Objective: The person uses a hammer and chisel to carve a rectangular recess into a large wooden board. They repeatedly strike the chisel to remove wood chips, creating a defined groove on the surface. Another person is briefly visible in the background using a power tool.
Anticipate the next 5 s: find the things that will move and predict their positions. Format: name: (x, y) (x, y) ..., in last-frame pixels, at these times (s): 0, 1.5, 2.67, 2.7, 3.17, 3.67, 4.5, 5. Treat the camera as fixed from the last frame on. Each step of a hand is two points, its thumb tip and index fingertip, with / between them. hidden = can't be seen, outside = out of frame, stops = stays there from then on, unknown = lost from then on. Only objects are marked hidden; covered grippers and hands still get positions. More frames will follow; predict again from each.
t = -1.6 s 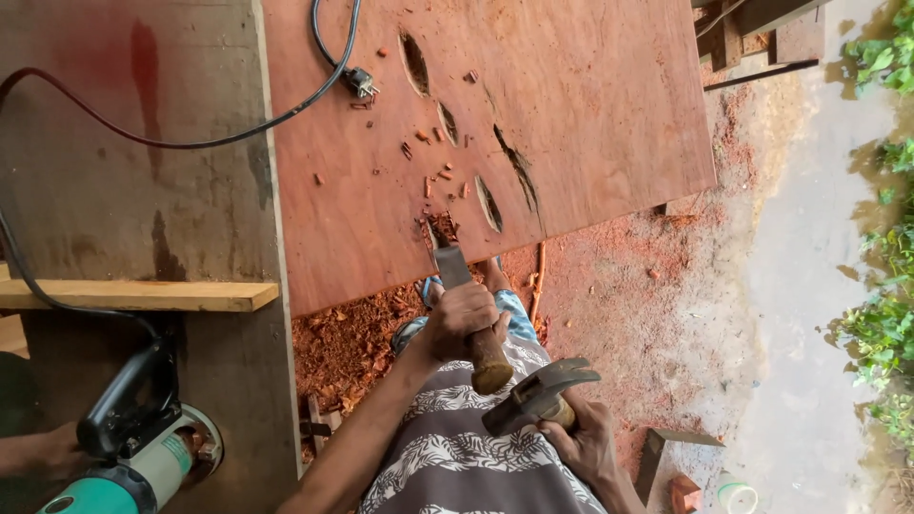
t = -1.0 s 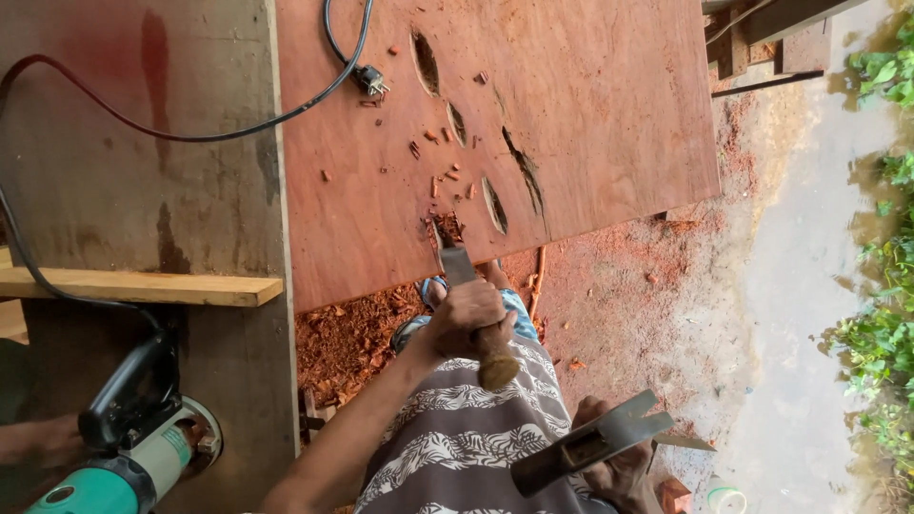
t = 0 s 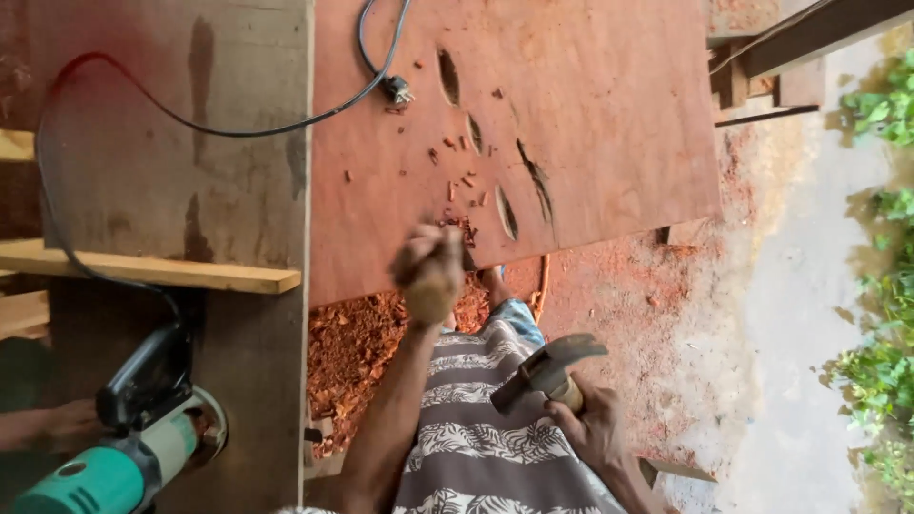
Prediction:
claw hammer with wooden handle: (551, 377) (595, 398) (566, 344) (572, 348) (594, 372) (590, 371) (550, 348) (566, 355)
chisel with wooden handle: (436, 276) (486, 308) (481, 267) (459, 241) (485, 325) (494, 317) (490, 299) (447, 262)
left hand: (460, 247)/(452, 244) (521, 306)/(511, 317) (503, 246)/(494, 256) (484, 222)/(478, 234) (519, 326)/(498, 339) (529, 323)/(515, 329) (525, 300)/(507, 313) (459, 245)/(465, 235)
right hand: (547, 398)/(564, 408) (588, 429)/(593, 434) (557, 372)/(569, 398) (561, 375)/(570, 402) (584, 394)/(580, 424) (581, 397)/(580, 418) (572, 387)/(570, 404) (562, 389)/(574, 402)

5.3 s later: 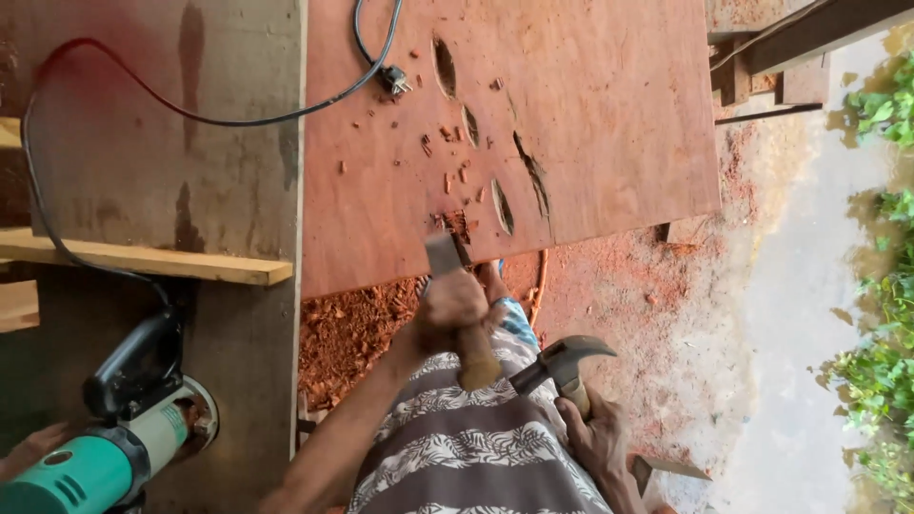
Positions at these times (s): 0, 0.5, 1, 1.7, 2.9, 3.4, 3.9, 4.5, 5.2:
claw hammer with wooden handle: (566, 373) (567, 376) (602, 391) (640, 406) (599, 384) (589, 375) (605, 362) (614, 358) (532, 353)
chisel with wooden handle: (461, 307) (485, 316) (489, 309) (481, 309) (489, 326) (485, 315) (494, 308) (490, 302) (471, 307)
left hand: (499, 302)/(476, 324) (519, 319)/(504, 328) (528, 310)/(510, 321) (519, 299)/(500, 315) (524, 336)/(509, 339) (517, 322)/(507, 324) (534, 316)/(520, 313) (529, 298)/(514, 304) (497, 307)/(492, 323)
right hand: (562, 400)/(563, 407) (562, 402)/(569, 416) (593, 414)/(594, 427) (599, 393)/(602, 408) (587, 410)/(593, 431) (579, 402)/(588, 416) (593, 386)/(595, 408) (601, 382)/(598, 399) (527, 383)/(542, 385)

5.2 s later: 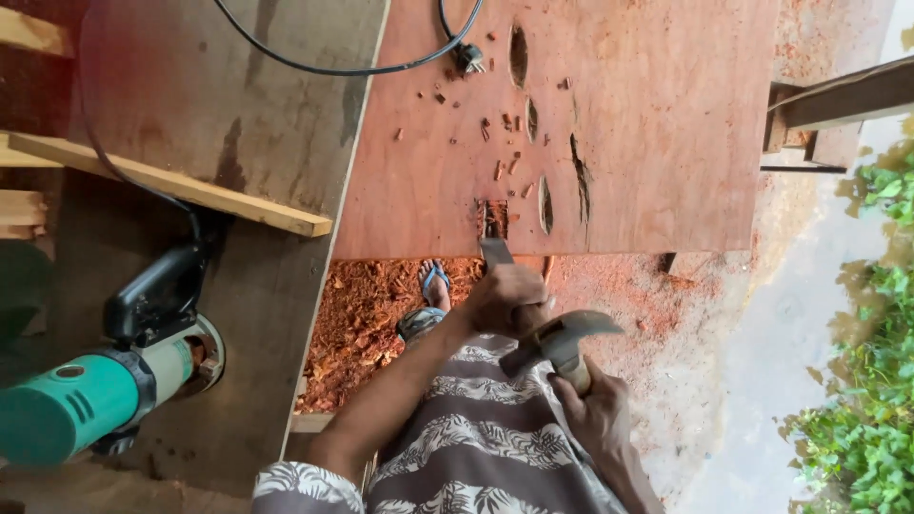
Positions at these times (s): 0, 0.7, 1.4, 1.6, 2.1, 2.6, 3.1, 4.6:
claw hammer with wooden handle: (561, 348) (611, 395) (613, 389) (612, 389) (613, 383) (653, 463) (565, 361) (568, 397)
chisel with wooden handle: (513, 293) (520, 311) (519, 310) (519, 310) (521, 305) (516, 300) (523, 269) (529, 302)
left hand: (538, 297)/(530, 312) (554, 325)/(538, 327) (553, 339)/(544, 326) (550, 334)/(544, 325) (556, 322)/(551, 317) (550, 305)/(537, 315) (553, 250)/(537, 272) (573, 318)/(549, 318)
right hand: (553, 377)/(565, 381) (597, 417)/(592, 436) (598, 411)/(591, 431) (597, 412)/(590, 430) (598, 409)/(591, 426) (595, 409)/(583, 419) (553, 389)/(565, 411) (566, 419)/(569, 419)

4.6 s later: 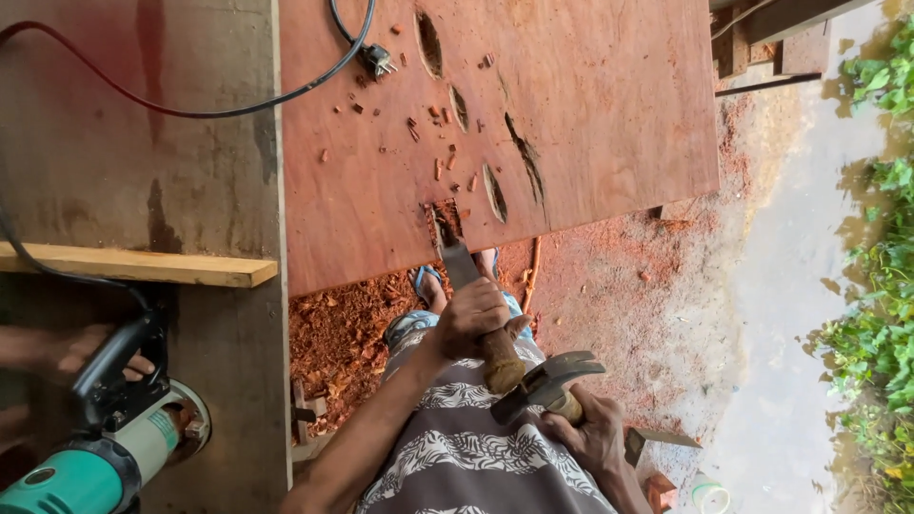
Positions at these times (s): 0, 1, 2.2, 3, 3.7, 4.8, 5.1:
claw hammer with wooden handle: (548, 391) (613, 459) (545, 381) (564, 392) (617, 407) (621, 415) (611, 409)
chisel with wooden handle: (480, 311) (484, 308) (424, 272) (485, 313) (490, 304) stops
left hand: (528, 319)/(504, 324) (528, 310)/(504, 323) (448, 260)/(447, 276) (531, 313)/(510, 322) (527, 298)/(509, 315) (517, 303)/(508, 313) (513, 297)/(506, 301)
right hand: (547, 417)/(555, 412) (607, 407)/(600, 428) (537, 408)/(555, 413) (559, 418)/(579, 425) (610, 429)/(611, 418) (578, 389)/(576, 399) (557, 422)/(568, 411)

